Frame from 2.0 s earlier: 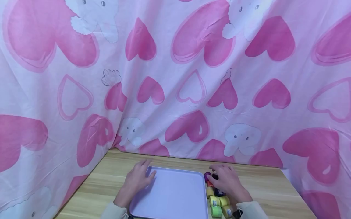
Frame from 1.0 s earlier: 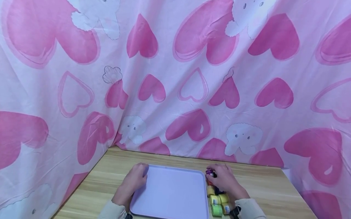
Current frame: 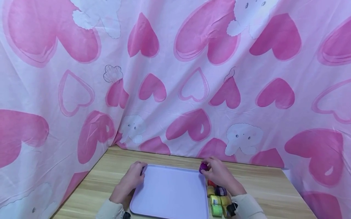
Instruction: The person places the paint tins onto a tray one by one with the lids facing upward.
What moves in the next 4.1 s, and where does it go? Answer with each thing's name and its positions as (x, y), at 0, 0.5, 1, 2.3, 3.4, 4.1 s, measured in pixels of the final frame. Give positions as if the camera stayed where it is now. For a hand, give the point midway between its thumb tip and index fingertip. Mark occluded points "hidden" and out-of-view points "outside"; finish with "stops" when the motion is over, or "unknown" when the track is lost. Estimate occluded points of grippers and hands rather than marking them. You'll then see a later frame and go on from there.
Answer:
magenta paint tin: (203, 168) (199, 174) stops
right hand: (202, 169) (197, 175) (195, 178) (215, 169) (216, 173) (214, 173)

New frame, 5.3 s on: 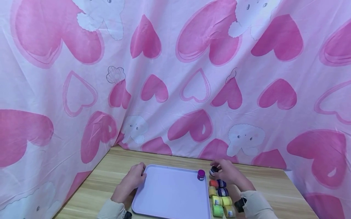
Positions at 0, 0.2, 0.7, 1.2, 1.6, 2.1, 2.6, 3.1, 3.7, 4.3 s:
black paint tin: (213, 171) (211, 168) (203, 165) (196, 168) (195, 170) (195, 172) stops
right hand: (212, 172) (210, 171) (202, 168) (195, 170) (193, 173) (192, 176) (192, 175) (197, 170) (214, 173) (224, 180)

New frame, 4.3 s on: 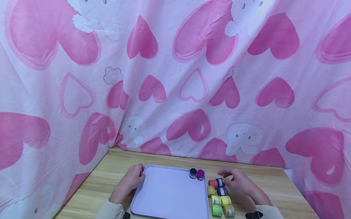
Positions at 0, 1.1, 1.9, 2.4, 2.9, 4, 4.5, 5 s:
blue paint tin: (220, 182) (220, 179) (218, 175) (213, 170) (206, 167) (189, 166) (187, 167) (185, 170)
right hand: (222, 180) (221, 181) (218, 177) (213, 171) (204, 169) (188, 169) (185, 170) (184, 173)

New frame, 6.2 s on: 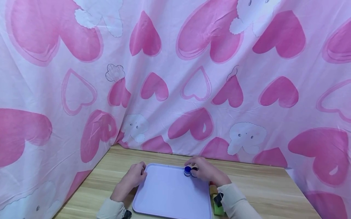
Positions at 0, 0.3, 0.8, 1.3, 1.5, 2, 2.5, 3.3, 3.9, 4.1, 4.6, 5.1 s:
orange-red paint tin: (214, 182) (214, 182) (214, 182) (214, 182) (214, 182) (214, 181) (214, 178) (213, 174) (208, 169) (205, 168) (195, 167) (186, 166)
right hand: (188, 171) (192, 168) (202, 170) (211, 177) (213, 180) (214, 183) (214, 181) (211, 175) (204, 171) (202, 170) (192, 169) (184, 168)

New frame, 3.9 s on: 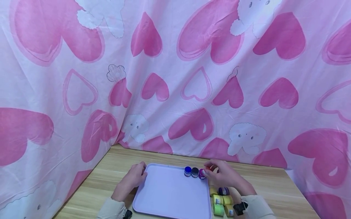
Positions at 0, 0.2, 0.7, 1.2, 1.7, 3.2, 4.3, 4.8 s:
orange-red paint tin: (208, 169) (205, 168) (195, 167) (187, 166) (182, 166) (180, 169) stops
right hand: (205, 171) (202, 170) (192, 169) (184, 168) (180, 168) (179, 169) (201, 168) (210, 177)

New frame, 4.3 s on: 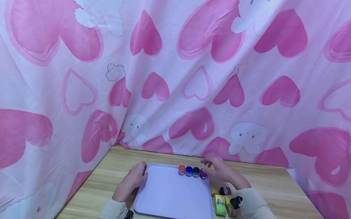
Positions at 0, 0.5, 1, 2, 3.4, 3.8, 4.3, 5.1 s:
ochre yellow paint tin: (214, 190) (214, 190) (214, 190) (215, 188) (206, 180) stops
right hand: (202, 168) (212, 176) (213, 186) (212, 188) (204, 182) (204, 184) (205, 184) (215, 182)

